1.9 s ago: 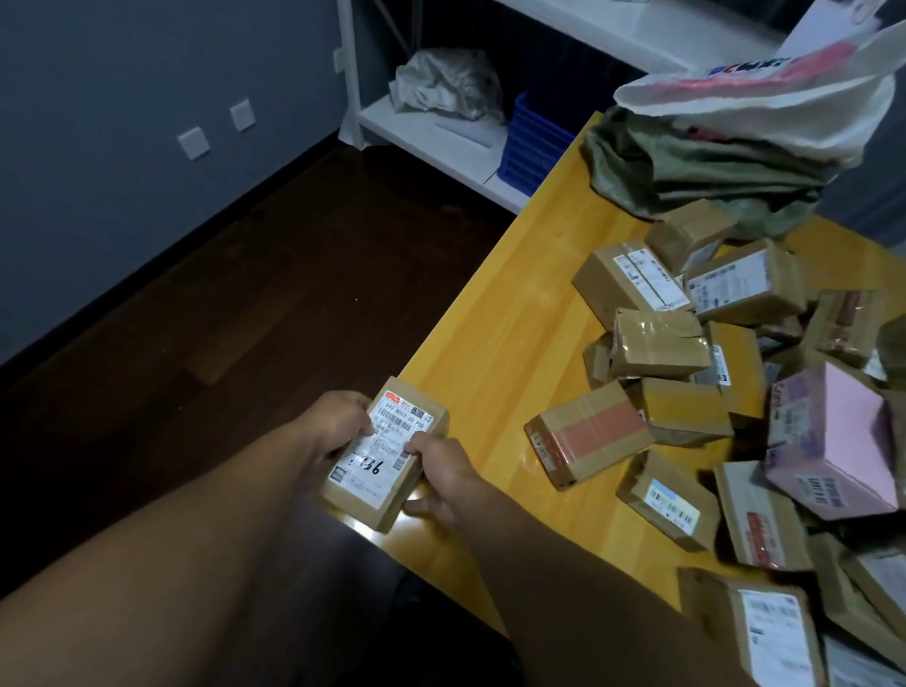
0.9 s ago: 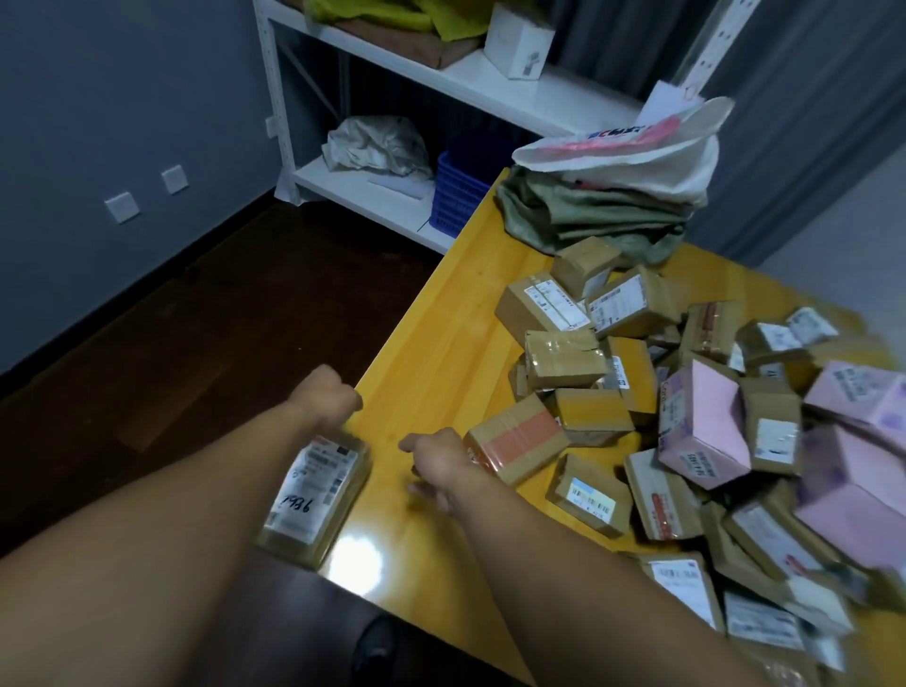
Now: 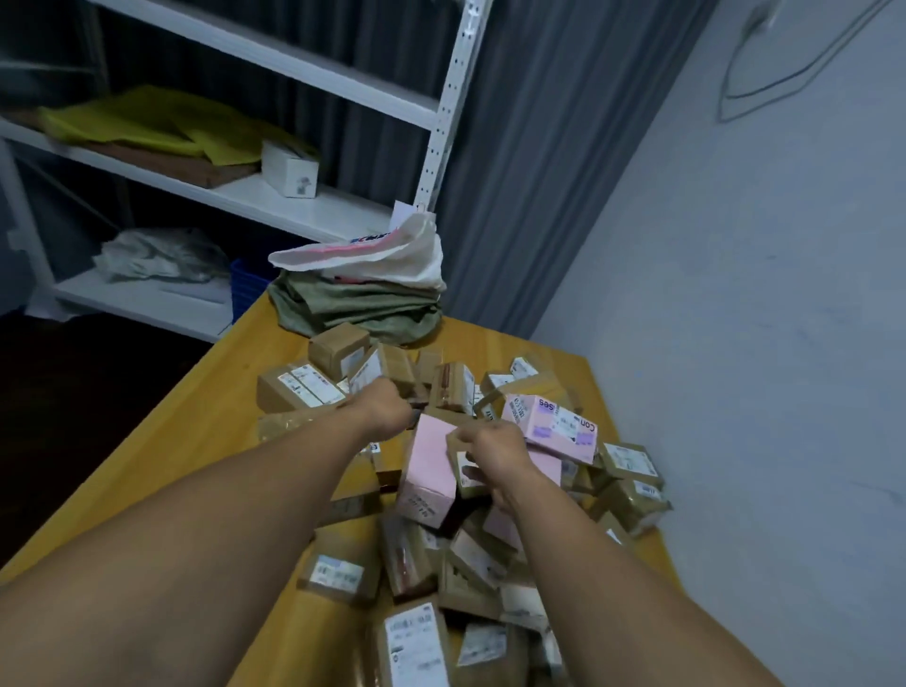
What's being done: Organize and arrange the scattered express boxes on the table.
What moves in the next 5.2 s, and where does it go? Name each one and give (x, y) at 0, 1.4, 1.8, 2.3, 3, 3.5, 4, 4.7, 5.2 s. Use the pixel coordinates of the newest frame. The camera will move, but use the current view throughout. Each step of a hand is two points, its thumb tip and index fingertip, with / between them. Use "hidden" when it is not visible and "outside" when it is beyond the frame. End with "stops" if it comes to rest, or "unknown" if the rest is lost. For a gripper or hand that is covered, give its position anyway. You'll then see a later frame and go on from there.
pink contact lens box: (552, 426) (562, 426) (582, 395) (490, 374) (339, 404) (254, 450) (138, 581) (87, 676) outside
left hand: (410, 415)/(402, 406) (543, 423)/(553, 405) (553, 416)/(563, 401) (477, 360)/(467, 364) (294, 421)/(294, 412) (191, 476)/(196, 471) (31, 590)/(48, 589) outside outside
right hand: (462, 440)/(460, 441) (558, 403)/(564, 419) (553, 404)/(587, 413) (480, 393)/(496, 384) (311, 452)/(354, 422) (204, 489)/(233, 476) (65, 603)/(118, 596) outside/(134, 669) outside

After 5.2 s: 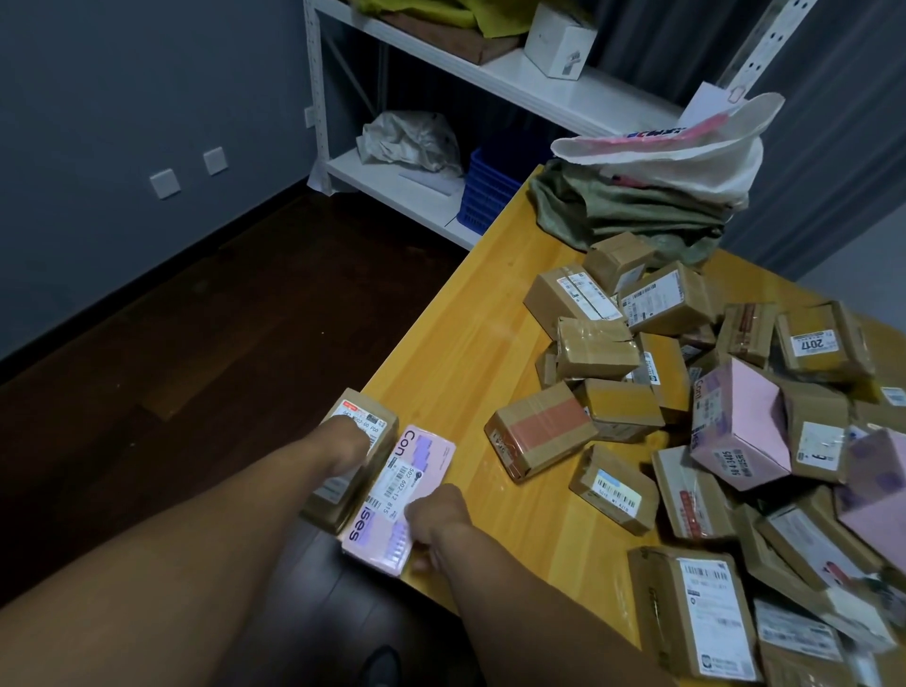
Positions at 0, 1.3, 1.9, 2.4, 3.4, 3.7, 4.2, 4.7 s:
pink contact lens box: (399, 499) hidden (415, 475) stops
pink contact lens box: (739, 422) (739, 422) (740, 403) (728, 406) (626, 385) (588, 422) (503, 482) (469, 511)
left hand: (351, 444)/(359, 459) (652, 368)/(651, 372) (750, 402)/(774, 407) (773, 379)/(760, 409) (641, 405)/(632, 398) (582, 456)/(577, 451) (448, 459)/(445, 457) (435, 467)/(429, 466)
right hand: (409, 510)/(414, 503) (699, 435)/(699, 441) (754, 421)/(775, 438) (740, 412)/(773, 443) (661, 411)/(630, 413) (581, 399)/(594, 411) (484, 468)/(536, 472) (445, 491)/(507, 495)

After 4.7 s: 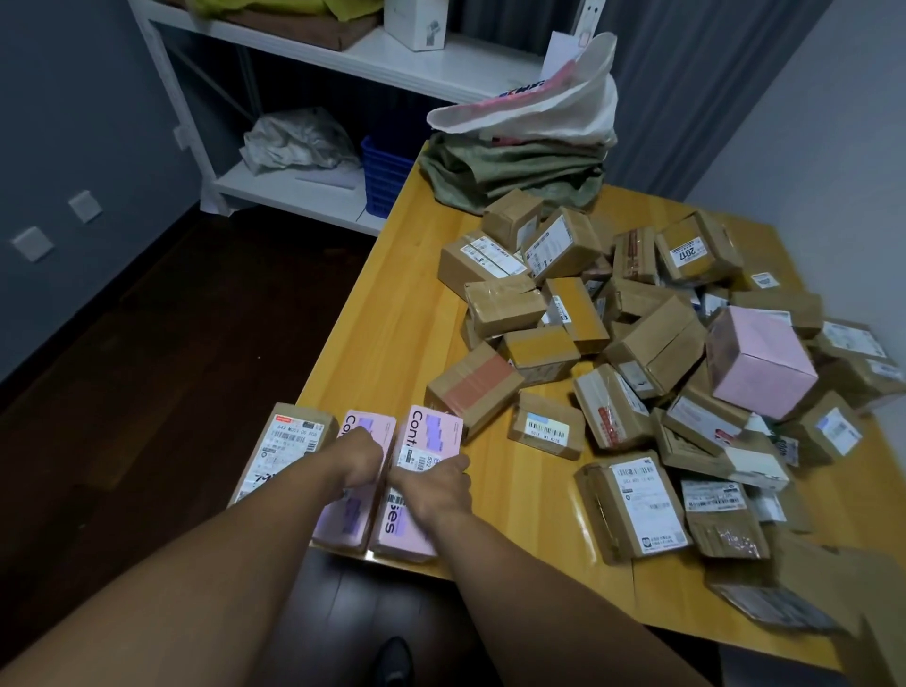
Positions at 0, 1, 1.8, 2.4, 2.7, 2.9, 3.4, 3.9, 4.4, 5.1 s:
pink contact lens box: (760, 361) (760, 361) (760, 361) (761, 347) (748, 360) (743, 361) (763, 351) (696, 318) (606, 327) (580, 353)
left hand: (372, 451)/(369, 452) (359, 448)/(365, 454) (506, 344)/(506, 336) (693, 339)/(699, 344) (771, 343)/(760, 332) (788, 348)/(758, 335) (796, 345)/(787, 341) (741, 314)/(682, 330) (592, 329)/(599, 340) (594, 349)/(582, 357)
right hand: (386, 470)/(450, 457) (410, 488)/(438, 469) (540, 378)/(549, 377) (763, 359)/(791, 347) (809, 352)/(822, 364) (807, 361)/(800, 378) (797, 357)/(776, 378) (705, 333)/(704, 350) (625, 342)/(624, 357) (558, 377)/(588, 377)

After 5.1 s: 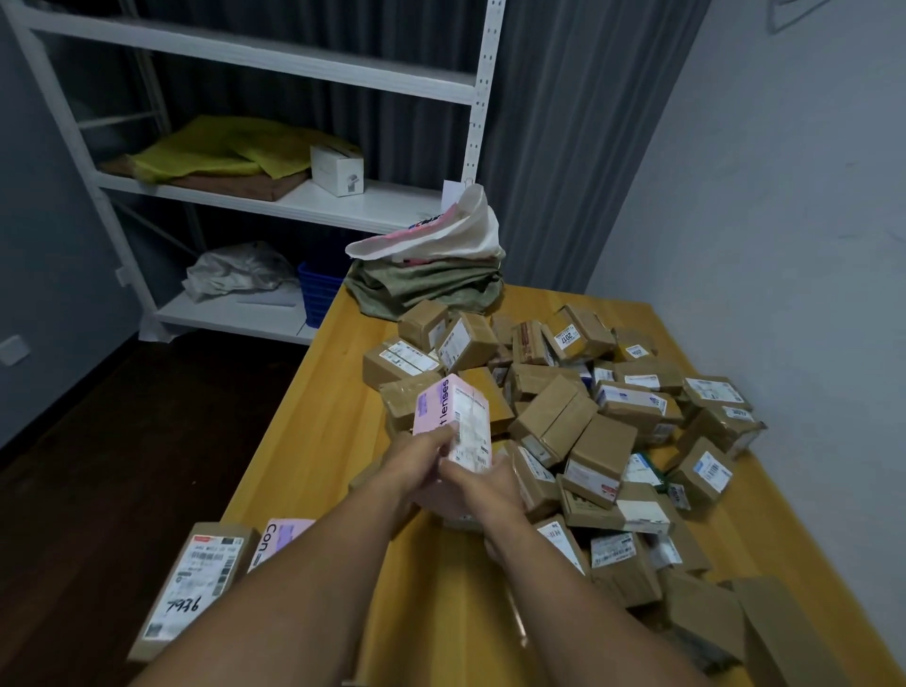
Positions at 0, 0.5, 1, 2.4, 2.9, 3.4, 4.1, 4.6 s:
pink contact lens box: (452, 436) (430, 502) (395, 555) (389, 597) (389, 584) stops
long brown box with split label: (776, 630) (776, 630) (776, 630) (776, 630) (776, 630) (776, 630) (771, 664) (764, 660)
left hand: (459, 432)/(456, 439) (420, 501)/(420, 495) (409, 526)/(405, 513) (326, 582)/(342, 572) (376, 553)/(381, 543) (525, 499)/(528, 500) (722, 544)/(711, 531) (743, 558)/(742, 551)
right hand: (433, 459)/(468, 455) (457, 503)/(463, 482) (426, 576)/(418, 484) (380, 619)/(418, 600) (420, 584)/(447, 575) (555, 535)/(570, 531) (771, 573)/(784, 573) (757, 624)/(811, 618)

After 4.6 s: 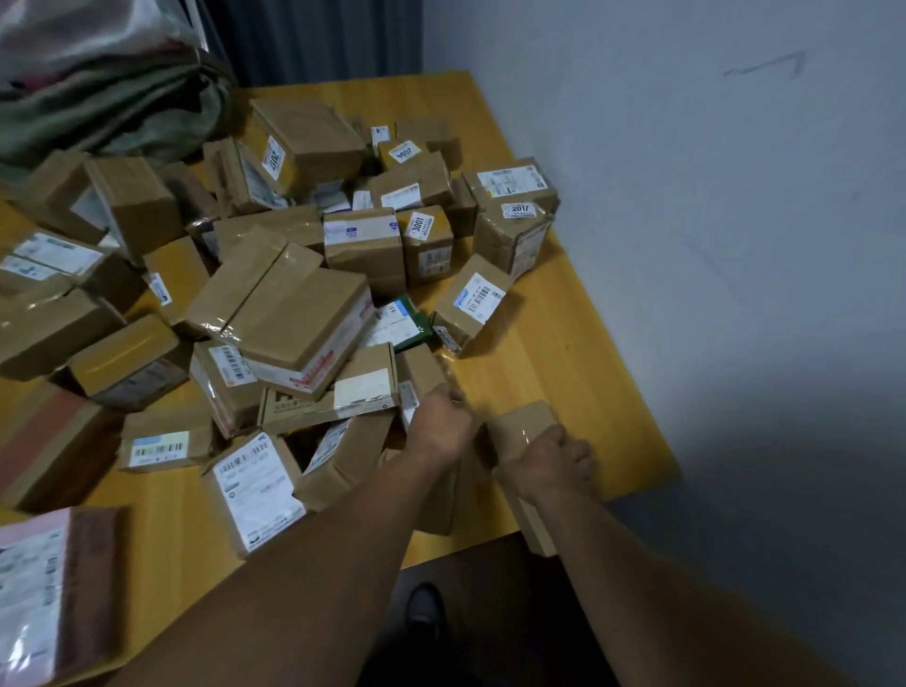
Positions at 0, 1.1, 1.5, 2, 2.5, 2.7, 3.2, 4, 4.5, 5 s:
long brown box with split label: (535, 475) (492, 359) (339, 332) (137, 430) (68, 495) (107, 521) (159, 554) (165, 550) (152, 554) (171, 547)
left hand: (466, 412)/(470, 402) (413, 358)/(421, 353) (261, 331)/(299, 345) (21, 467)/(77, 447) outside outside outside outside/(1, 594) (6, 589)/(48, 550) (9, 631)/(49, 611)
right hand: (492, 470)/(558, 438) (459, 340)/(506, 336) (312, 303)/(310, 329) (113, 418)/(101, 435) outside/(42, 531) (36, 572)/(91, 552) (106, 593)/(137, 587) (134, 610)/(155, 589) (102, 612)/(116, 570) (107, 649)/(141, 594)

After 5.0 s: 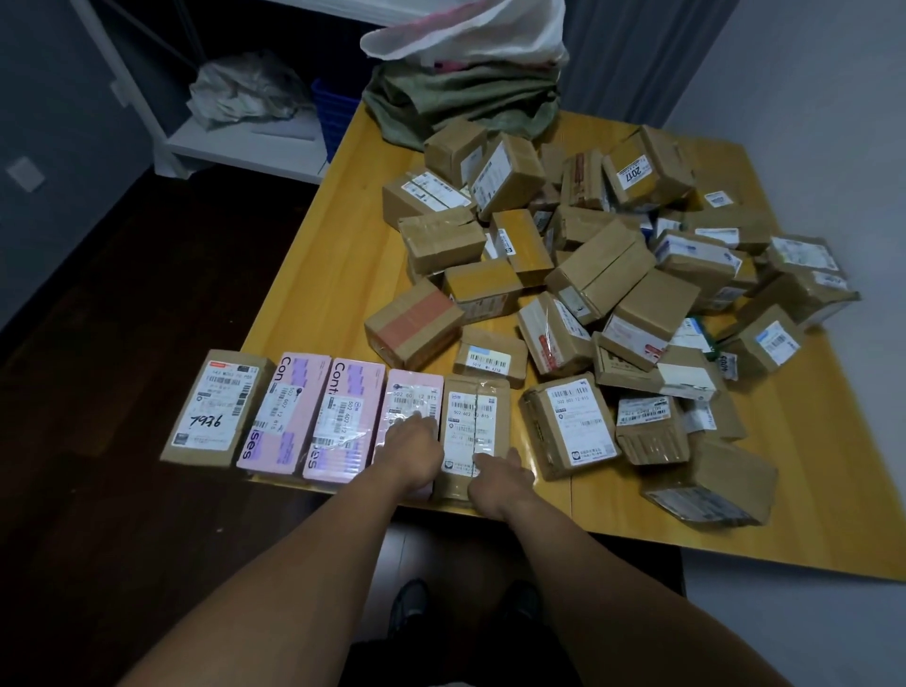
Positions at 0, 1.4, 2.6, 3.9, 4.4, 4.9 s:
long brown box with split label: (474, 438) (546, 445) stops
flat brown box with white label: (655, 373) (653, 368) (651, 358) (537, 374) (535, 390) (570, 394)
small taped brown box with label: (651, 429) (651, 429) (651, 429) hidden (650, 396) (665, 397)
left hand: (429, 441)/(437, 441) (612, 347)/(605, 345) (622, 372)/(612, 354) (536, 387)/(520, 386) (548, 386)/(522, 387) (584, 413)/(570, 398)
right hand: (474, 487)/(469, 461) (695, 374)/(704, 373) (737, 348)/(722, 372) unknown

